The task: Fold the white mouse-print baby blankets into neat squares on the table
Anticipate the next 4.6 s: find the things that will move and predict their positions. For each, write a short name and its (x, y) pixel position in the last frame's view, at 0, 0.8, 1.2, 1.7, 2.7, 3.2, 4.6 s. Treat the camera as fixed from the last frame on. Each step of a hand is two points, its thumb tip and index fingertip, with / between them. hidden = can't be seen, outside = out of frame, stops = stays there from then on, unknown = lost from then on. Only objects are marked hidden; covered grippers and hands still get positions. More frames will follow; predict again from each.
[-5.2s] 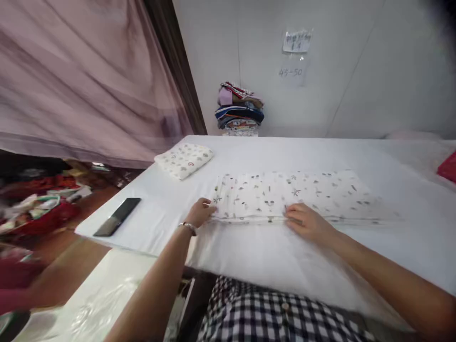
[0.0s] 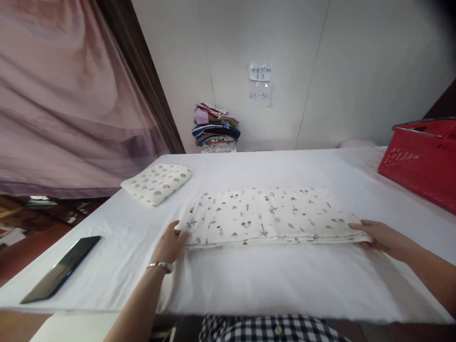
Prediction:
white blanket with small mixed prints: (268, 216) (234, 220) (224, 213) (223, 214) (228, 218) (225, 224) (225, 226)
left hand: (186, 233)/(180, 222) (187, 230)/(183, 223) (186, 233)/(183, 224) (185, 222)/(184, 222) (191, 227)/(183, 221) (189, 231)/(183, 223) (187, 232)/(181, 223)
right hand: (345, 225)/(350, 225) (239, 190)/(239, 184) (185, 230)/(188, 225) (181, 244)/(179, 246) (246, 205)/(249, 193) (208, 197)/(203, 190) (199, 214)/(197, 199)

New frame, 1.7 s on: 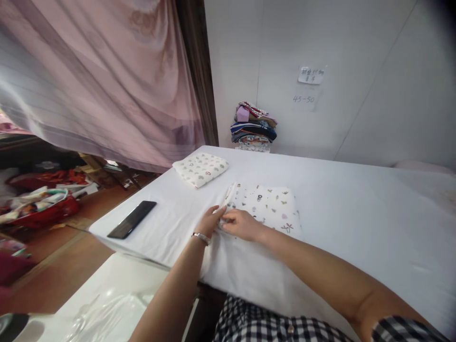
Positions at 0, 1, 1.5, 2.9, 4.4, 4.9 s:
white blanket with small mixed prints: (261, 208) (263, 213) (258, 218) (261, 220) (259, 213) (260, 205)
left hand: (226, 207)/(222, 207) (229, 213)/(221, 205) (227, 215)/(221, 207) (225, 216)/(219, 207) (227, 212)/(222, 203) unknown
right hand: (225, 224)/(222, 225) (283, 205)/(286, 194) (246, 189)/(240, 182) (242, 202)/(239, 188) (294, 216)/(287, 212) (294, 218)/(283, 212)

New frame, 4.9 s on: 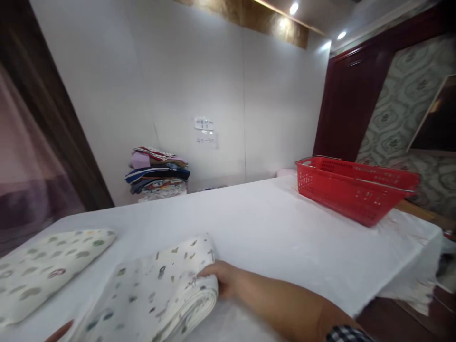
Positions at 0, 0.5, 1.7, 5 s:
white blanket with small mixed prints: (153, 292) (192, 277) (262, 254) hidden
right hand: (201, 279)/(191, 277) (223, 270)/(216, 240) (273, 260)/(263, 238) unknown

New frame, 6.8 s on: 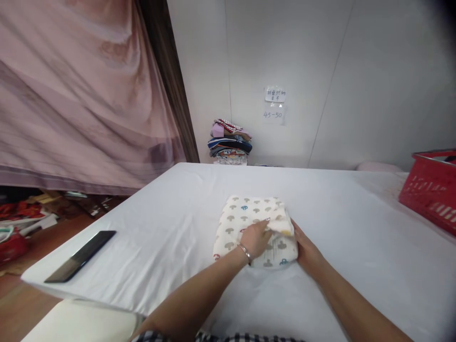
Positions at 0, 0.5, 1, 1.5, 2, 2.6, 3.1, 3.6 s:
cream blanket with grey mushroom-shaped prints: (255, 230) (228, 226) (269, 237) (265, 236) (265, 238) (260, 252) (258, 247) (257, 248)
left hand: (271, 231)/(273, 229) (158, 219)/(158, 210) (185, 223)/(184, 216) (228, 211)/(229, 205) (217, 237)/(223, 236) (220, 283)/(229, 270) (217, 240)/(215, 249) (182, 223)/(181, 227)
right hand: (294, 232)/(288, 219) (297, 237)/(297, 222) (339, 231)/(339, 224) (309, 215)/(300, 204) (332, 225)/(326, 222) (375, 287)/(358, 270) (388, 275)/(373, 256) (372, 276)/(356, 273)

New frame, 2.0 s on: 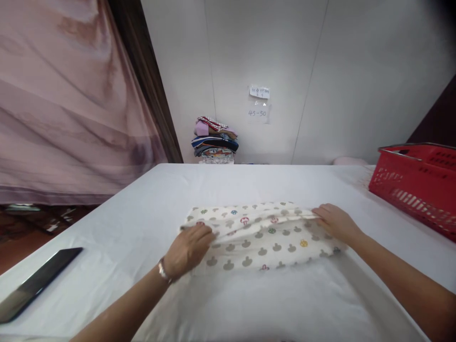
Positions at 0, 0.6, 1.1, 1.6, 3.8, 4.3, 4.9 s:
cream blanket with grey mushroom-shaped prints: (258, 236) (254, 251) (252, 246) (250, 247) (270, 117) (257, 186) (257, 189)
left hand: (208, 241)/(215, 239) (215, 290)/(223, 275) (209, 244)/(207, 254) (166, 230)/(165, 235) (181, 135)/(190, 142) (176, 198)/(179, 199) (171, 218)/(168, 220)
right hand: (318, 216)/(313, 214) (358, 268)/(343, 255) (368, 256)/(356, 240) (355, 259)/(342, 258) (366, 130)/(368, 130) unknown

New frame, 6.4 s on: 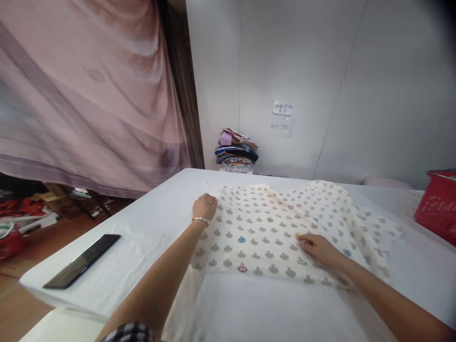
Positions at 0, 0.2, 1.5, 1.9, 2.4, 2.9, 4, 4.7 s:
cream blanket with grey mushroom-shaped prints: (286, 231) (294, 232) (296, 245) (296, 246) (296, 246) (296, 246) (292, 238) (286, 244)
left hand: (216, 201)/(217, 202) (238, 236)/(237, 242) (232, 224)/(231, 226) (240, 233)/(243, 235) (238, 223)/(236, 222) (239, 223)/(237, 222) (254, 249)/(256, 248) (248, 285)/(252, 252)
right hand: (300, 243)/(297, 241) (302, 234)/(297, 232) (270, 223)/(267, 207) (265, 216)/(257, 208) (268, 213)/(263, 212) (262, 215)/(259, 216) (272, 254)/(266, 239) (328, 222)/(323, 218)

